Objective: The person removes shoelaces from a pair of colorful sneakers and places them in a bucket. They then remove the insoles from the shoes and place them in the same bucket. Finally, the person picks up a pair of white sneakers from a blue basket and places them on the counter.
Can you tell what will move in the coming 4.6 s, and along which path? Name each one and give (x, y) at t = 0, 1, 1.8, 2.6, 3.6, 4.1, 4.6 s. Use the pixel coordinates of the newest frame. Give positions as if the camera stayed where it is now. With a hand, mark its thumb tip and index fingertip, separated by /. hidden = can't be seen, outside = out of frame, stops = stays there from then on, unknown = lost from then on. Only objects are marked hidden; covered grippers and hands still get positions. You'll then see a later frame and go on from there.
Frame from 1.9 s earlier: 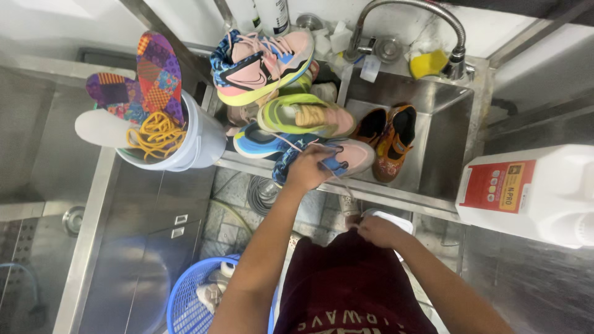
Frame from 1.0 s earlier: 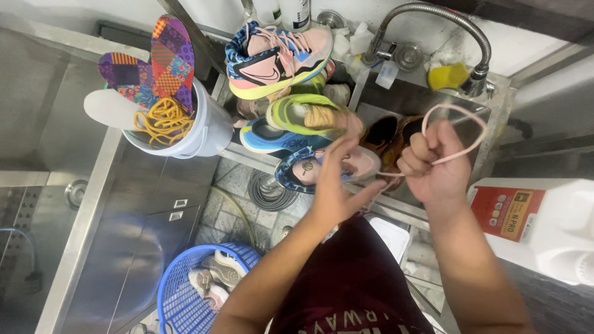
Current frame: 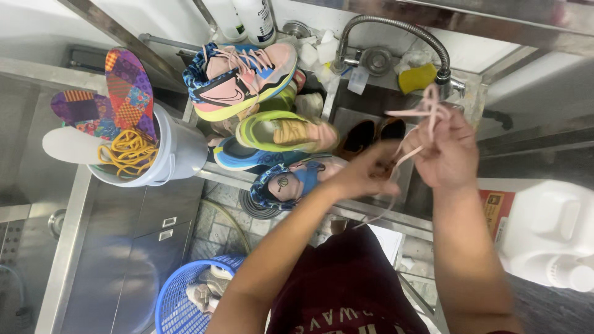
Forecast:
pink and blue sneaker: (303, 181) (303, 181) (303, 181) (295, 184) (282, 190) (297, 184) (357, 169)
pink shoelace: (425, 125) (423, 113) (277, 160) (131, 142) (129, 153) (151, 133) (140, 146)
left hand: (394, 189)/(400, 148) (417, 99)/(440, 103) (263, 170)/(277, 161) (148, 152)/(138, 143) (108, 153)/(108, 151) (146, 132)/(137, 121) (219, 91)/(214, 77)
right hand: (449, 124)/(434, 120) (430, 142)/(424, 137) (275, 162)/(264, 154) (314, 198)/(314, 174) (298, 207)/(287, 180) (304, 179)/(302, 160) (386, 157)/(387, 157)

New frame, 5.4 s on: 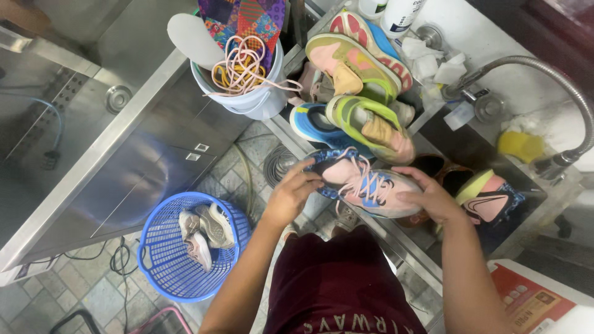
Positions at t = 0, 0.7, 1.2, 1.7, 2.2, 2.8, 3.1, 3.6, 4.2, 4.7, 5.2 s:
pink and blue sneaker: (367, 186) (361, 187) (370, 187) (361, 183) (359, 203) (357, 204) (350, 201) (344, 191) (336, 180) stops
pink shoelace: (365, 182) (360, 178) (357, 169) (370, 162) (367, 173) (364, 176) (351, 182) (344, 198) (309, 219) (333, 176) (332, 174)
left hand: (312, 189)/(321, 183) (322, 137)/(331, 137) (347, 166)/(353, 159) (358, 171)/(351, 163) (358, 186)/(356, 185) (353, 188)/(348, 182) (340, 183)/(344, 185) (338, 214)/(342, 220) (292, 239)/(291, 253) (261, 142)/(248, 120) (323, 193)/(322, 179)
right hand: (399, 197)/(395, 171) (382, 196)/(387, 191) (359, 171)/(355, 172) (368, 171)/(366, 162) (366, 174)/(362, 170) (373, 174)/(365, 165) (344, 193)/(345, 168) (347, 175)/(350, 172) (342, 165)/(354, 145) (345, 186)/(342, 169) (340, 190)/(340, 185)

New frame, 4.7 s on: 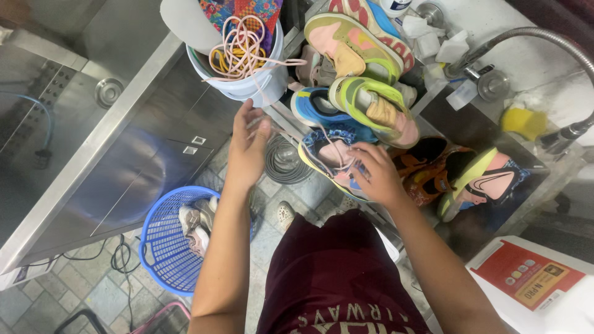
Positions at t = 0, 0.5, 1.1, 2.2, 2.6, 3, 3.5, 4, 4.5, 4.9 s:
pink and blue sneaker: (340, 162) (340, 163) (353, 174) (355, 172) (345, 168) (347, 169) (354, 171) (355, 173) (349, 175) (354, 174)
pink shoelace: (341, 161) (340, 159) (359, 171) (384, 158) (352, 169) (353, 170) (366, 172) (368, 172) (364, 160) (367, 158)
left hand: (268, 126)/(253, 104) (330, 178)/(330, 164) (328, 174)/(330, 163) (329, 172)/(339, 163) (331, 172)/(340, 162) (332, 172)/(340, 163) (331, 169)/(339, 160) (331, 170)/(335, 163) (324, 179)/(328, 173) (351, 159)/(352, 156)
right hand: (354, 170)/(350, 153) (348, 175)/(348, 169) (376, 158)/(375, 158) (445, 141)/(448, 137) (354, 175)/(351, 170) (353, 177)/(350, 167) (393, 177)/(393, 176) (437, 154)/(453, 141) (377, 142)/(378, 143) (379, 150)/(387, 150)

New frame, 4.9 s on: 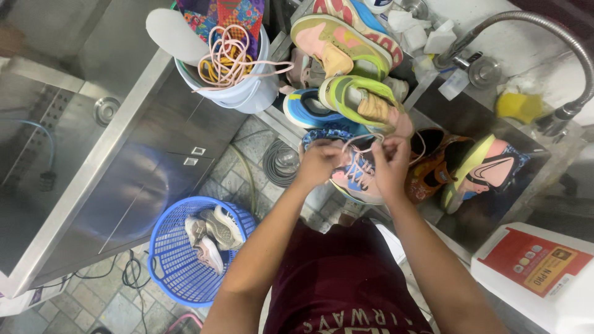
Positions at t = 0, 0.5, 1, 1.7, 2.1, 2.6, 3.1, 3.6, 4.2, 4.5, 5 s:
pink and blue sneaker: (351, 171) (355, 164) (359, 164) (350, 166) (355, 166) (357, 168) (359, 169) (360, 171) (362, 159) (366, 160) (370, 161)
pink shoelace: (362, 153) (369, 148) (368, 157) (358, 180) (336, 159) (341, 153) (362, 168) (364, 162) (372, 156) (376, 151) (385, 149)
left hand: (346, 156)/(348, 153) (345, 158)/(342, 157) (355, 163)/(363, 148) (344, 149)/(357, 154) (302, 161)/(297, 176) (322, 148)/(322, 137) (359, 151)/(356, 149) (359, 164)/(358, 148) (357, 160)/(350, 134) (358, 160)/(354, 138) (360, 166)/(358, 141)
right hand: (373, 144)/(382, 143) (396, 128)/(386, 130) (372, 171)/(377, 144) (364, 175)/(356, 184) (362, 154)/(366, 152) (364, 157)/(365, 149) (366, 153)/(365, 151) (375, 151)/(372, 151) (392, 154)/(385, 133) (400, 146)/(390, 133) (407, 131)/(398, 137)

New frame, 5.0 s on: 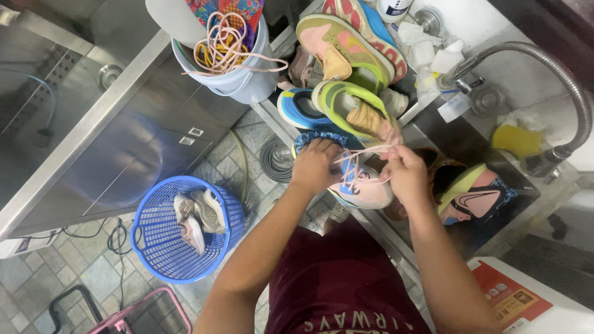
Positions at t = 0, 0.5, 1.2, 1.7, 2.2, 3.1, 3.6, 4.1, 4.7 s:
pink shoelace: (366, 163) (408, 166) (395, 180) (353, 177) (369, 175) (355, 183) (339, 201) (309, 224) (354, 169)
left hand: (338, 176)/(340, 151) (341, 177)/(340, 148) (333, 181)/(342, 154) (332, 187)/(350, 158) (335, 174)/(349, 165) (347, 217)/(335, 212) (311, 237)/(321, 244) (270, 291)/(262, 285) (347, 172)/(341, 168)
right hand: (390, 150)/(380, 154) (487, 165)/(480, 164) (454, 188)/(461, 180) (366, 166)/(370, 156) (407, 169)/(427, 159) (363, 185)/(370, 171) (363, 184)/(370, 170) (362, 184)/(369, 170) (356, 167)/(359, 162)

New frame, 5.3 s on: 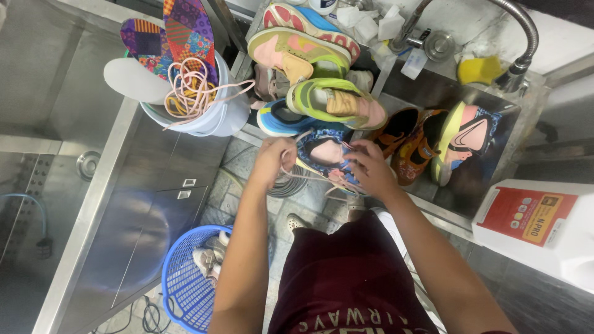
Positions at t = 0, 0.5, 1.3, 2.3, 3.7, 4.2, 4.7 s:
pink shoelace: (316, 176) (347, 164) (344, 149) (364, 144) (361, 165) (360, 149) (361, 158)
left hand: (296, 146)/(294, 159) (339, 161)/(339, 155) (334, 129)/(337, 134) (349, 147)/(344, 147) (356, 150)/(351, 145) stops
right hand: (350, 167)/(346, 158) (354, 156)/(355, 153) (341, 171)/(344, 163) (387, 131)/(385, 132) (349, 215)/(351, 211) (354, 168)/(358, 167) (357, 173)/(371, 175)

